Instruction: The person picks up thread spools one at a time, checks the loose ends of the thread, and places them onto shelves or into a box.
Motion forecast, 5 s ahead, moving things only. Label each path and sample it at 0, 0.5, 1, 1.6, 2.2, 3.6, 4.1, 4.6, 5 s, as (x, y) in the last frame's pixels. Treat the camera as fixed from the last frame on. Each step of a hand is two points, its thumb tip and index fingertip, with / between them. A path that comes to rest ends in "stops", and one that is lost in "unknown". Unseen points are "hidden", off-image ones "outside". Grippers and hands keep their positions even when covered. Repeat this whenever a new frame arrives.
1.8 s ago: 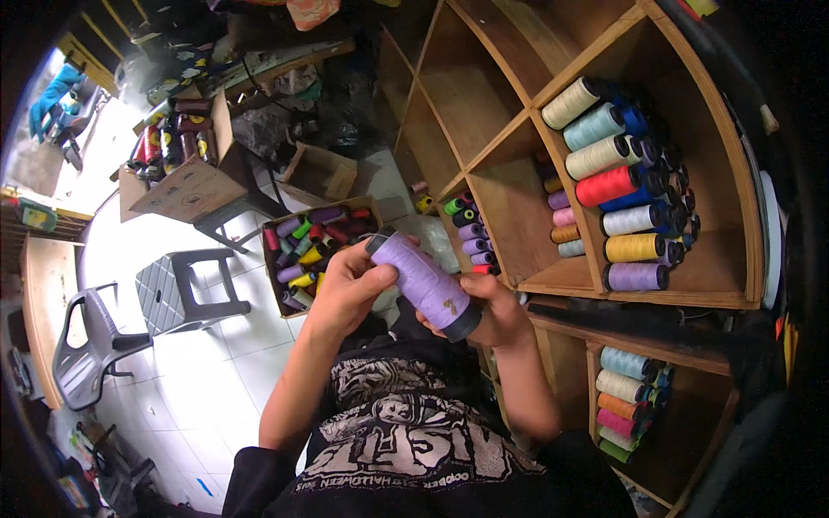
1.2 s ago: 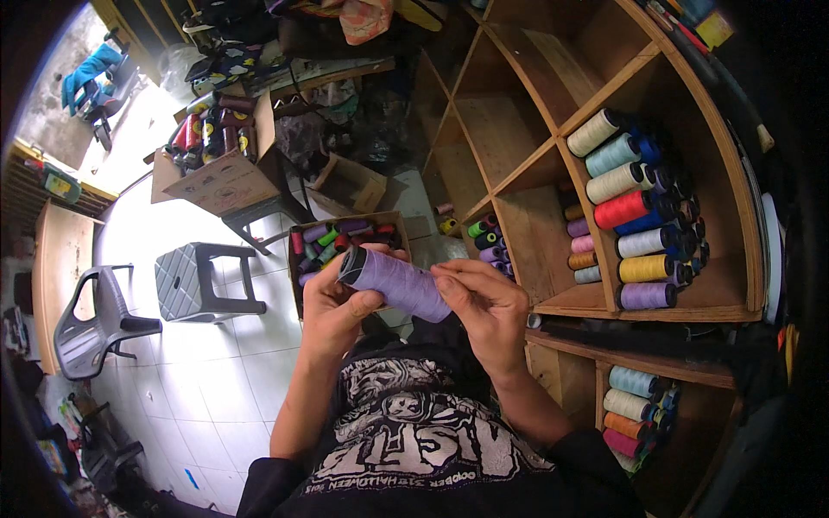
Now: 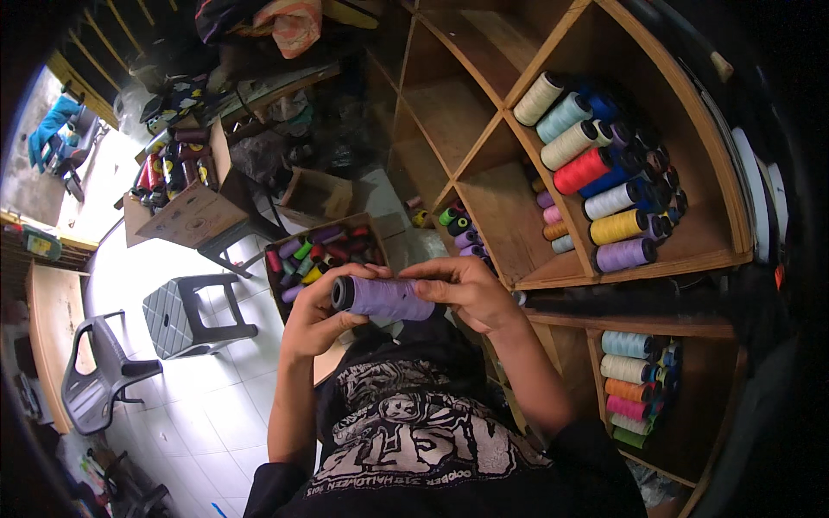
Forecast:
lavender thread spool: (385, 298) (391, 290) (389, 292) (400, 282) (393, 279) (398, 283) (359, 226) (349, 223) (336, 219)
left hand: (368, 325)/(369, 273) (377, 314)/(379, 266) (374, 316)/(375, 269) (380, 316)/(373, 262) (387, 313)/(376, 263) (372, 317)/(378, 290) (347, 269)/(329, 238) (305, 260)/(339, 240) (298, 264)/(342, 240)
right hand: (421, 274)/(403, 276) (418, 266)/(412, 263) (425, 254)/(422, 266) (428, 305)/(435, 257) (410, 296)/(412, 284) (447, 252)/(447, 196) (397, 257)/(387, 258) (358, 282)/(368, 268) (339, 282)/(339, 281)

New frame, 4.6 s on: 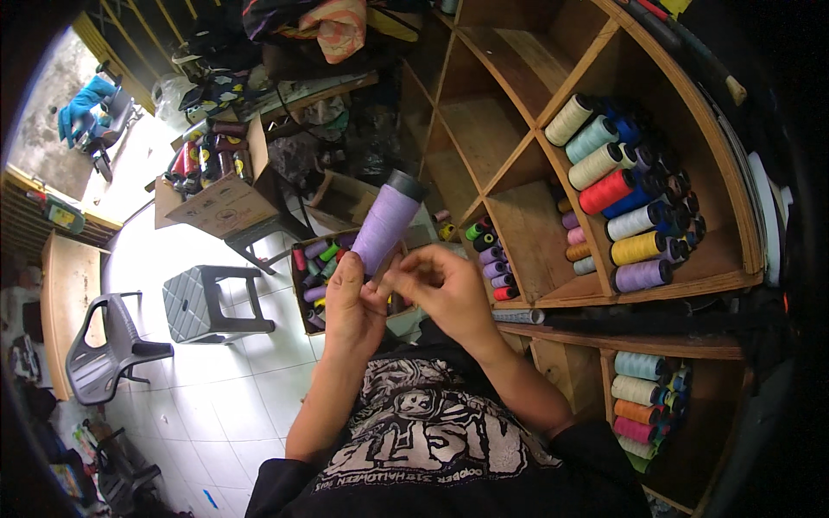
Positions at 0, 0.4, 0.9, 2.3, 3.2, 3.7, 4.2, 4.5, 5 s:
lavender thread spool: (385, 224) (372, 220) (381, 229) (429, 318) (473, 287) (486, 292) (575, 245) stops
left hand: (340, 254)/(373, 240) (333, 258)/(376, 240) (364, 261)/(356, 241) (376, 357)/(378, 337) (434, 313)/(424, 248) (475, 317)/(467, 276) (430, 339)/(402, 297) (416, 334)/(390, 298) (387, 311)/(379, 302)
right hand: (389, 280)/(399, 269) (370, 279)/(369, 279) (438, 285)/(440, 302) (438, 247)/(432, 240) (454, 305)/(452, 292) (512, 283)/(512, 269) (579, 239)/(586, 231) (579, 229)/(587, 223) (422, 294)/(422, 285)

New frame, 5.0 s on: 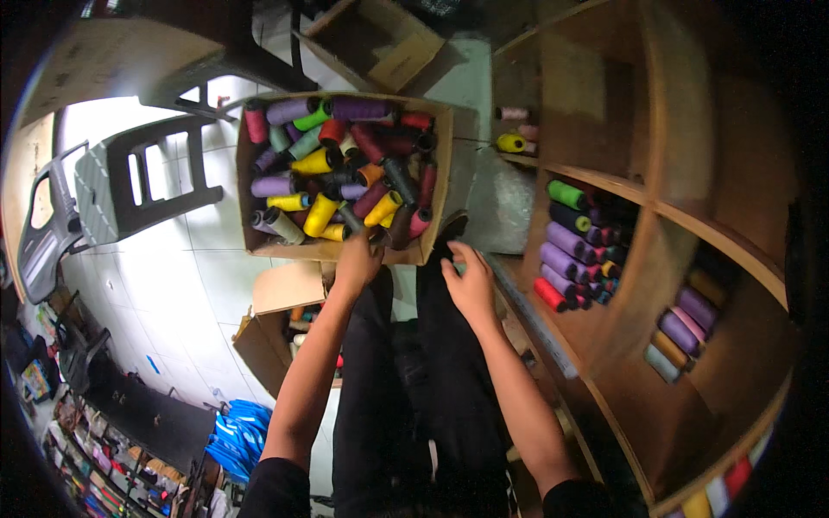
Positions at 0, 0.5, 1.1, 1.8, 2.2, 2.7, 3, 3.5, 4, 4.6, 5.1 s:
dark grey thread spool: (400, 179) (398, 172) (348, 173) (618, 316) (635, 342) (654, 337) (664, 346) hidden hidden hidden hidden
yellow thread spool: (334, 232) (334, 232) (353, 238) (479, 294) (667, 333) (672, 294) (680, 309) (692, 362) stops
orange thread spool: (370, 174) (370, 171) (354, 202) (577, 226) (711, 284) (710, 268) (709, 260) (709, 279) stops
plum thread spool: (370, 199) (356, 209) (337, 221) (522, 251) (692, 310) (690, 268) (697, 285) (706, 342) stops
dark red thread spool: (369, 144) (369, 144) (368, 142) (656, 285) hidden hidden hidden (665, 356) stops
left hand: (379, 248)/(370, 228) (391, 218)/(370, 179) (367, 242)/(328, 215) (491, 307)/(493, 211) (648, 335)/(695, 284) (656, 295)/(678, 240) (663, 292)/(687, 250) unknown
right hand: (446, 262)/(451, 244) (392, 187)/(408, 162) (351, 185)/(355, 158) (582, 336)/(610, 304) (612, 335)/(633, 320) (633, 336)/(641, 335) (641, 347)/(650, 344) unknown

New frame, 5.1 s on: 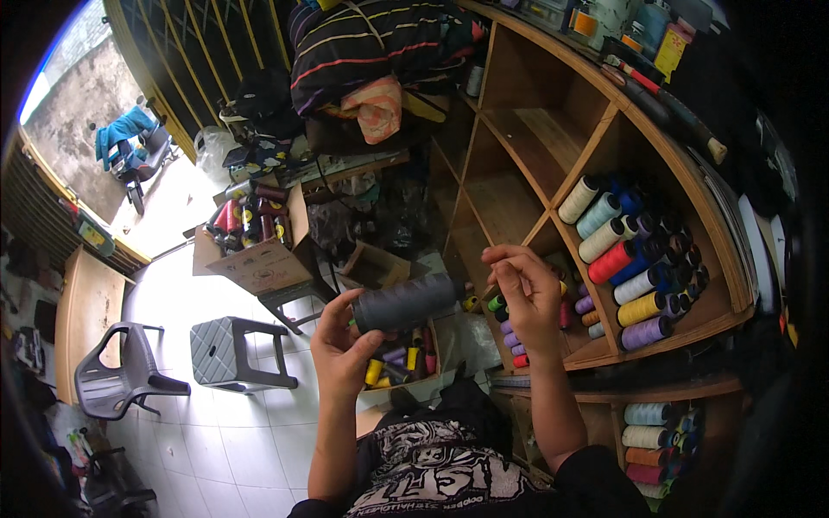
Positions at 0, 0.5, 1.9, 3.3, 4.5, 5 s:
dark grey thread spool: (404, 303) (398, 296) (388, 296) (402, 305) (412, 312) (451, 329)
left hand: (380, 332)/(358, 291) (372, 319)/(360, 290) (363, 312)/(364, 300) (400, 343)/(365, 309) (406, 349)/(382, 310) (430, 360)/(420, 320)
right hand: (484, 273)/(485, 266) (437, 294)/(437, 270) (455, 291)/(459, 286) (453, 304)/(472, 287) (422, 282)/(429, 267) (487, 319)/(479, 306)

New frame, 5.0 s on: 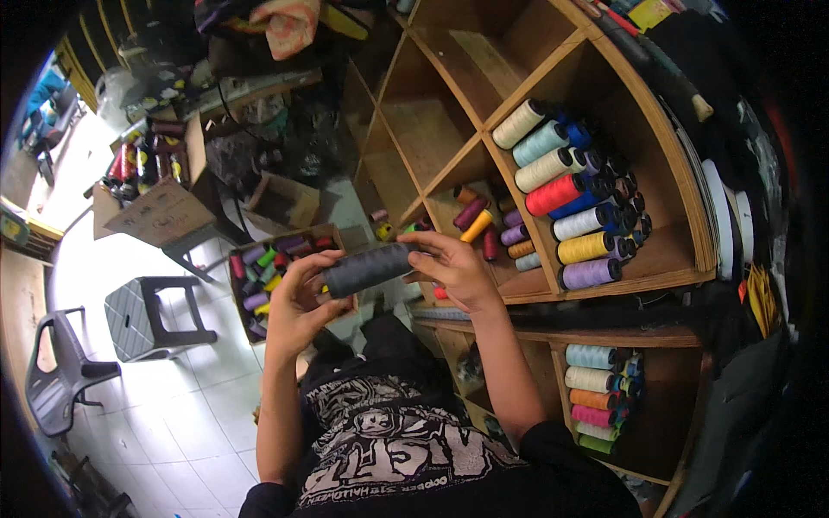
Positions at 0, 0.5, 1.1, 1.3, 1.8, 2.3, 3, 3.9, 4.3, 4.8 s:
dark grey thread spool: (372, 269) (509, 219) stops
yellow thread spool: (477, 227) (477, 227) (477, 227) (477, 227) (478, 232) (471, 238) (415, 283) (349, 260) (333, 258) (355, 276)
left hand: (348, 306)/(333, 258) (361, 321)/(340, 276) (351, 318)/(330, 284) (351, 314)/(329, 281) (340, 315)/(318, 285) (344, 308)/(327, 278) (384, 319)/(376, 269) (353, 306)/(312, 268) (340, 303)/(300, 260) (287, 293)/(340, 284)
right hand: (413, 253)/(402, 238) (522, 227)/(531, 224) (520, 224)/(530, 216) (520, 218)/(528, 214) (471, 237)/(485, 237) (476, 255)/(483, 255) (453, 281)/(456, 251) (382, 296)/(392, 286) (385, 316)/(390, 305) (366, 298)/(370, 275)

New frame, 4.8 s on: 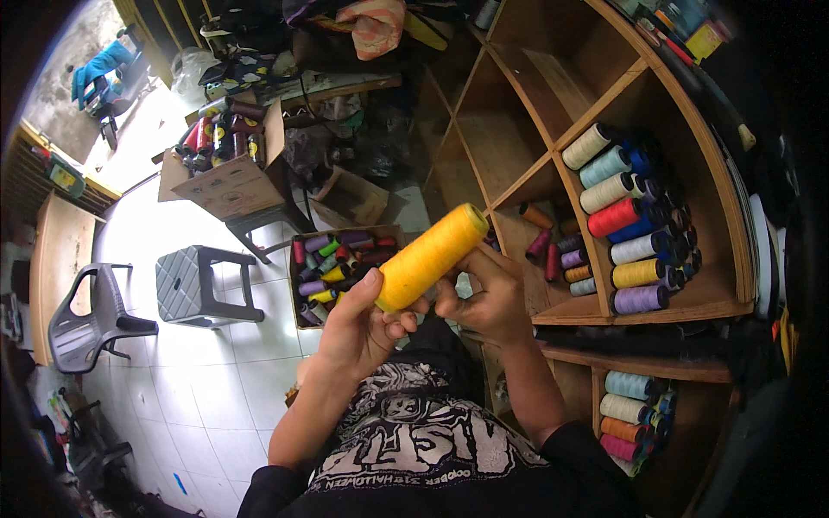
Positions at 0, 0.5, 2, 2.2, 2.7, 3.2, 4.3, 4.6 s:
yellow thread spool: (431, 256) (413, 253) (413, 244) (410, 244) (404, 234) (437, 272) (436, 266) (469, 288)
left hand: (361, 267)/(411, 269) (357, 268)/(411, 273) (379, 313)/(393, 291) (392, 322)/(390, 290) (393, 304)/(389, 275) (398, 299)/(387, 280) (402, 303)/(396, 274) (440, 316)/(439, 274)
right hand: (434, 284)/(441, 262) (428, 287)/(438, 266) (430, 293)/(441, 276) (435, 289)/(445, 276) (490, 258)/(481, 260) (507, 267)/(491, 220) (502, 240)/(494, 238) (501, 274)/(496, 272)

